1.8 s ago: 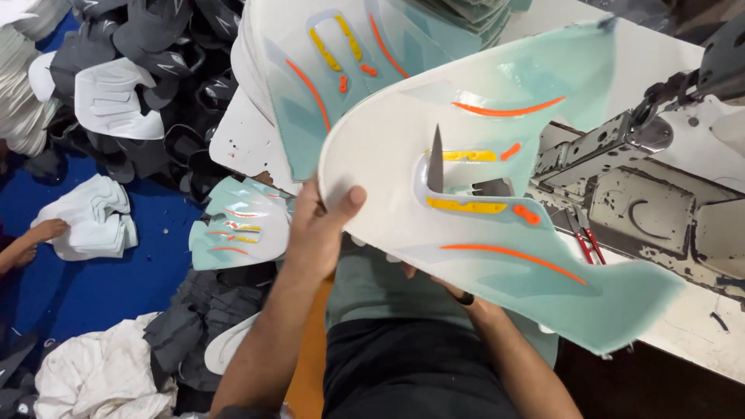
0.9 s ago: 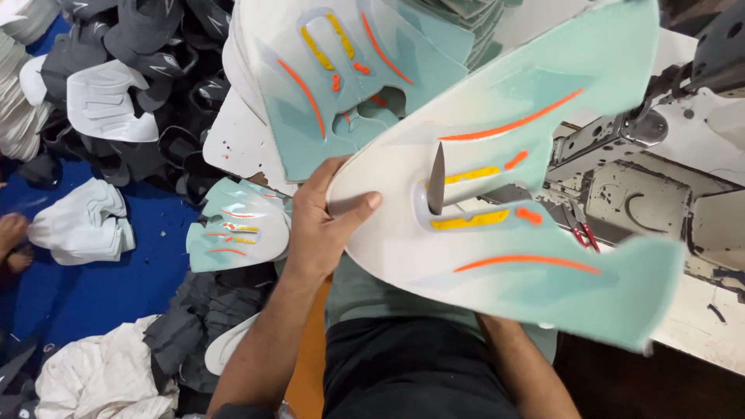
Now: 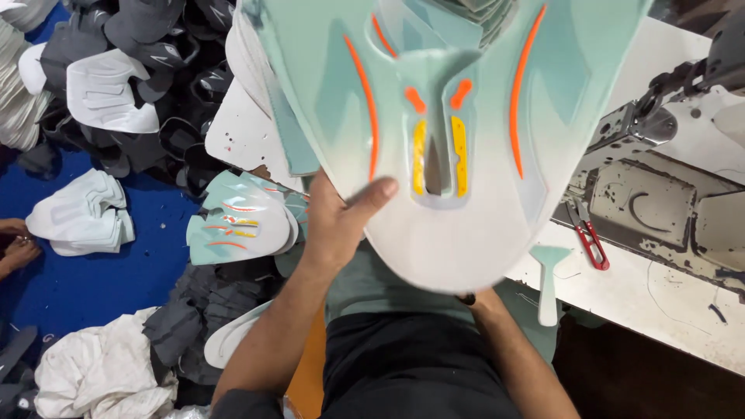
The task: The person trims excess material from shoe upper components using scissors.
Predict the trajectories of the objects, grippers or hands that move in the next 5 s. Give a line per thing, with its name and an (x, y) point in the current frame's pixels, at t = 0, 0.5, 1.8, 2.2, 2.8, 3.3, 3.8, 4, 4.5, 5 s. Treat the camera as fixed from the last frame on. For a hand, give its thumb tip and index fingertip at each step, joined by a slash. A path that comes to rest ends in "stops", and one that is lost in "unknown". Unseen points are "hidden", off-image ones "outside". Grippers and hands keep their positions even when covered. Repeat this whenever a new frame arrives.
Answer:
large black-handled scissors: (434, 177) (440, 183) (447, 212) (452, 207) (464, 215) (456, 213) (477, 213) (480, 215) (460, 228) (456, 214)
mint and white shoe upper: (440, 145) (446, 158) (450, 223) (439, 235) (448, 248) (48, 160) (253, 216) stops
mint and white shoe upper: (378, 41) (378, 41) (378, 41) (378, 41) (378, 41) (378, 41) (378, 41) (364, 66) (468, 66) (457, 110)
left hand: (390, 185)/(380, 154) (401, 200)/(400, 179) (397, 203)/(394, 201) (391, 203)/(391, 189) (412, 214)/(412, 200) outside (214, 164)/(186, 159) (315, 114)/(260, 100) (337, 166)/(307, 124) (391, 189)/(387, 164)
right hand: (431, 250)/(430, 224) (438, 245)/(433, 221) (478, 251)/(457, 232) (467, 253)/(455, 231) (456, 250)/(460, 224) (443, 238)/(446, 250) (458, 239)/(456, 250) (459, 241)/(458, 248) (443, 256)/(439, 259) (437, 287)/(437, 265)

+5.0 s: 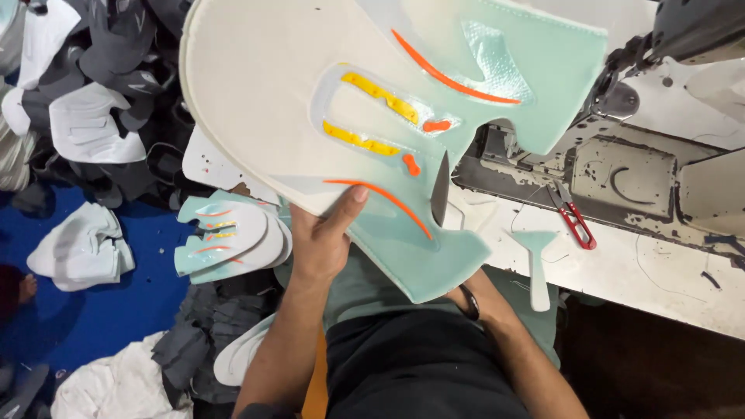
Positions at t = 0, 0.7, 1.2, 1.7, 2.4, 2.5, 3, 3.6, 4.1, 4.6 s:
large black-handled scissors: (441, 207) (449, 215) (448, 225) (447, 228) (425, 221) (429, 223) (439, 223) (418, 224) (415, 226) (416, 219)
mint and white shoe upper: (378, 116) (400, 134) (415, 147) (417, 155) (403, 160) (407, 171) (418, 181) (385, 198) (373, 205) (372, 211)
left hand: (362, 193)/(356, 167) (381, 204)/(377, 176) (376, 193)/(373, 180) (366, 181)/(362, 163) (355, 151)/(328, 119) (356, 158)/(335, 126) (371, 177)/(357, 150) (343, 163)/(316, 138) (345, 169)/(320, 142) (347, 180)/(336, 159)
right hand: (429, 283)/(428, 260) (430, 255)/(433, 254) (441, 265)/(437, 255) (451, 271)/(449, 268) (423, 265)/(411, 272) (425, 266)/(414, 263) (430, 270)/(430, 267) (409, 263)/(406, 258) (415, 274)/(403, 254) (404, 263)/(398, 234)

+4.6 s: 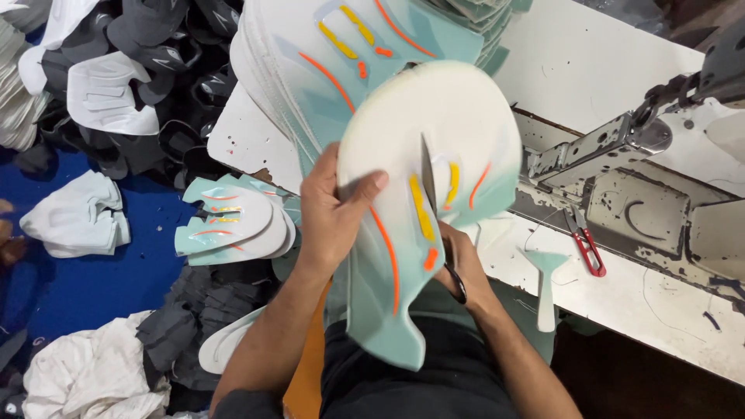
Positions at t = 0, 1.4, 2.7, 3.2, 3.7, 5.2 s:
large black-handled scissors: (436, 221) (431, 181) (443, 192) (445, 195) (444, 190) (444, 199)
mint and white shoe upper: (428, 198) (471, 185) (478, 179) (486, 177) (454, 161) (458, 206)
left hand: (384, 173)/(374, 151) (368, 202)/(359, 167) (395, 217)/(387, 184) (404, 209)/(398, 175) (402, 200)/(392, 164) (408, 206)/(409, 192)
right hand: (421, 263)/(416, 234) (420, 244)/(418, 231) (440, 262)/(443, 234) (435, 266)/(434, 238) (435, 261)/(439, 229) (443, 250)/(450, 221)

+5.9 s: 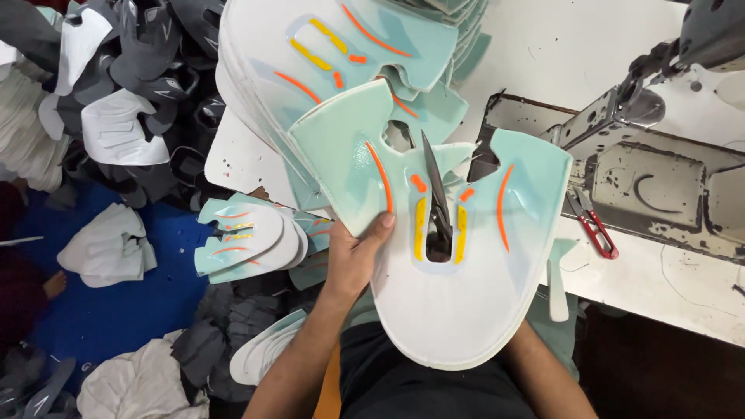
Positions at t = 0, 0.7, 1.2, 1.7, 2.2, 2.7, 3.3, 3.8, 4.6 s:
large black-handled scissors: (439, 209) (443, 211) (443, 220) (453, 216) (453, 217) (454, 217) (454, 218) (463, 201) (447, 209)
mint and white shoe upper: (440, 227) (425, 247) (436, 243) (69, 240) (235, 259) stops
mint and white shoe upper: (332, 56) (332, 56) (332, 56) (332, 56) (332, 56) (333, 71) (283, 58) (360, 143) (360, 151)
left hand: (387, 220)/(390, 208) (384, 219)/(387, 206) (396, 231)/(398, 214) (123, 259)/(99, 270) (283, 143)/(209, 115) (333, 132)/(265, 115) (305, 143)/(243, 123) (363, 228)/(352, 203) (354, 228)/(344, 202)
right hand: (458, 245)/(456, 215) (455, 243)/(454, 224) (450, 243)/(458, 245) (440, 246)/(447, 258) (439, 249)/(443, 259) (441, 253)/(445, 263) (442, 252)/(445, 263) (462, 249)/(457, 241) (463, 249)/(459, 263)

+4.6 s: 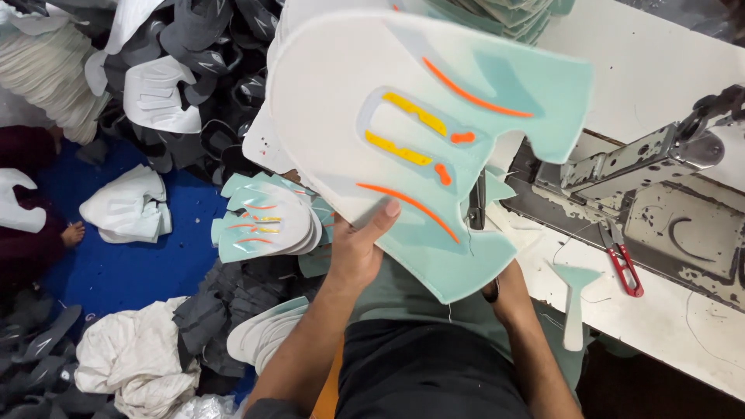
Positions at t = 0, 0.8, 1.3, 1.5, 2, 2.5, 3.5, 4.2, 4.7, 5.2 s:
large black-handled scissors: (477, 212) (486, 300) (488, 299) (488, 299) (488, 300) (462, 216) (471, 222) (476, 237) stops
mint and white shoe upper: (413, 134) (427, 141) (423, 140) (422, 139) (435, 141) (422, 118) (445, 150) (470, 167) (475, 175) (473, 191)
left hand: (392, 209)/(385, 183) (403, 207)/(394, 177) (404, 208)/(394, 179) (405, 208)/(397, 178) (409, 211)/(403, 181) (386, 188)/(375, 163) (412, 211)/(410, 189) (405, 208)/(406, 180) (404, 196)/(405, 184) (410, 208)/(415, 195)
right hand: (486, 254)/(480, 267) (476, 266)/(469, 268) (474, 267)/(468, 267) (476, 263)/(468, 262) (475, 266)/(469, 262) (442, 297)/(428, 271) (450, 276)/(450, 266) (480, 288)/(479, 284) (471, 286)/(473, 286) (468, 281)/(469, 279)

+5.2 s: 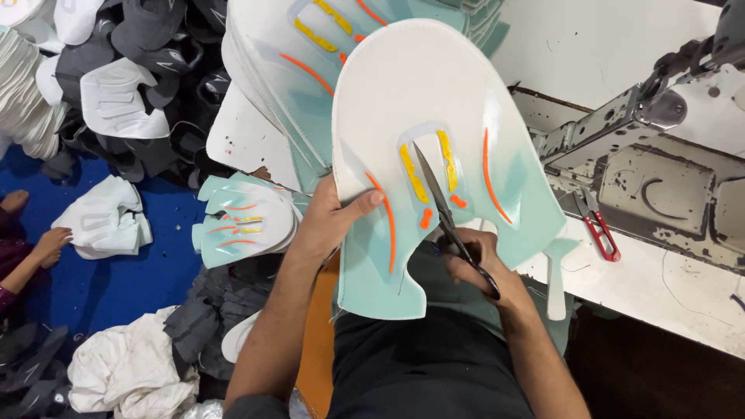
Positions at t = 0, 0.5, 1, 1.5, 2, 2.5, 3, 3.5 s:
large black-handled scissors: (446, 219) (437, 222) (444, 219) (436, 188) (426, 160) (426, 168) (430, 172) (431, 179)
mint and white shoe upper: (431, 172) (429, 169) (437, 193) (441, 187) (451, 171) (459, 166) stops
left hand: (380, 196)/(384, 182) (370, 152)/(348, 122) (389, 176)/(378, 147) (368, 176)/(359, 137) (350, 177)/(349, 151) (376, 206)/(365, 184) (377, 211)/(371, 187) (378, 212)/(365, 177)
right hand: (446, 262)/(448, 260) (426, 265)/(424, 268) (437, 264)/(434, 256) (442, 253)/(448, 221) (442, 251)/(438, 232) (426, 252)/(413, 249) (445, 256)/(441, 238) (426, 254)/(430, 226)

